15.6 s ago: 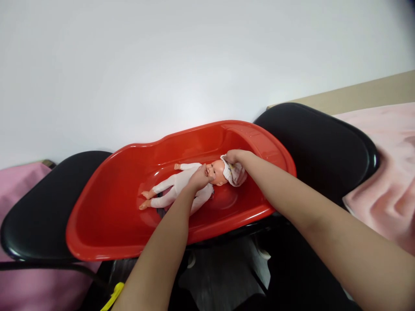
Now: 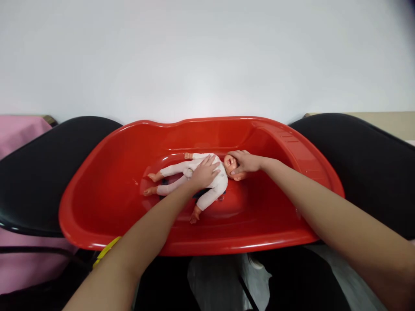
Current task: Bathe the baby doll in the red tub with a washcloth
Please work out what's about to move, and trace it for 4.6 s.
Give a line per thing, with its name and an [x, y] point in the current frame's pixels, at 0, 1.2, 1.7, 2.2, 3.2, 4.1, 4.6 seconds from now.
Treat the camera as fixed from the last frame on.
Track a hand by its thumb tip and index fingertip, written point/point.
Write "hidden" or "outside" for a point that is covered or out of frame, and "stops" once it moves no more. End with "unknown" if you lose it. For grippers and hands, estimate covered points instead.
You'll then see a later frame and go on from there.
white patterned washcloth: [200, 172] [199, 172] [166, 172] [203, 169] [197, 156] [173, 168] hidden
left hand: [217, 169]/[219, 162] [215, 170]/[216, 161] [180, 163]/[177, 159] [218, 168]/[218, 158] [200, 154]/[202, 149] [189, 158]/[190, 154] unknown

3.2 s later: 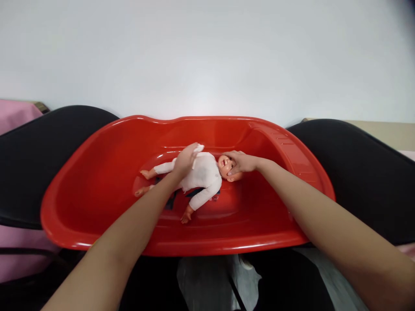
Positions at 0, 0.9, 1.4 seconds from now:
white patterned washcloth: [193, 154] [168, 165] hidden
left hand: [197, 152]/[199, 147] [186, 155]/[186, 152] unknown

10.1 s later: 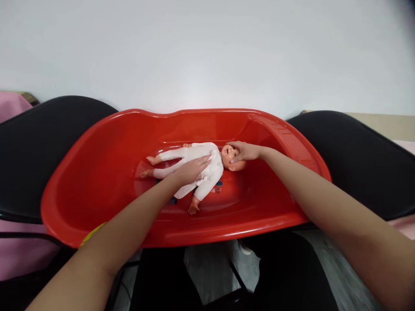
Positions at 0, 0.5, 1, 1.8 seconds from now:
white patterned washcloth: hidden [194, 175] [192, 177] [173, 179]

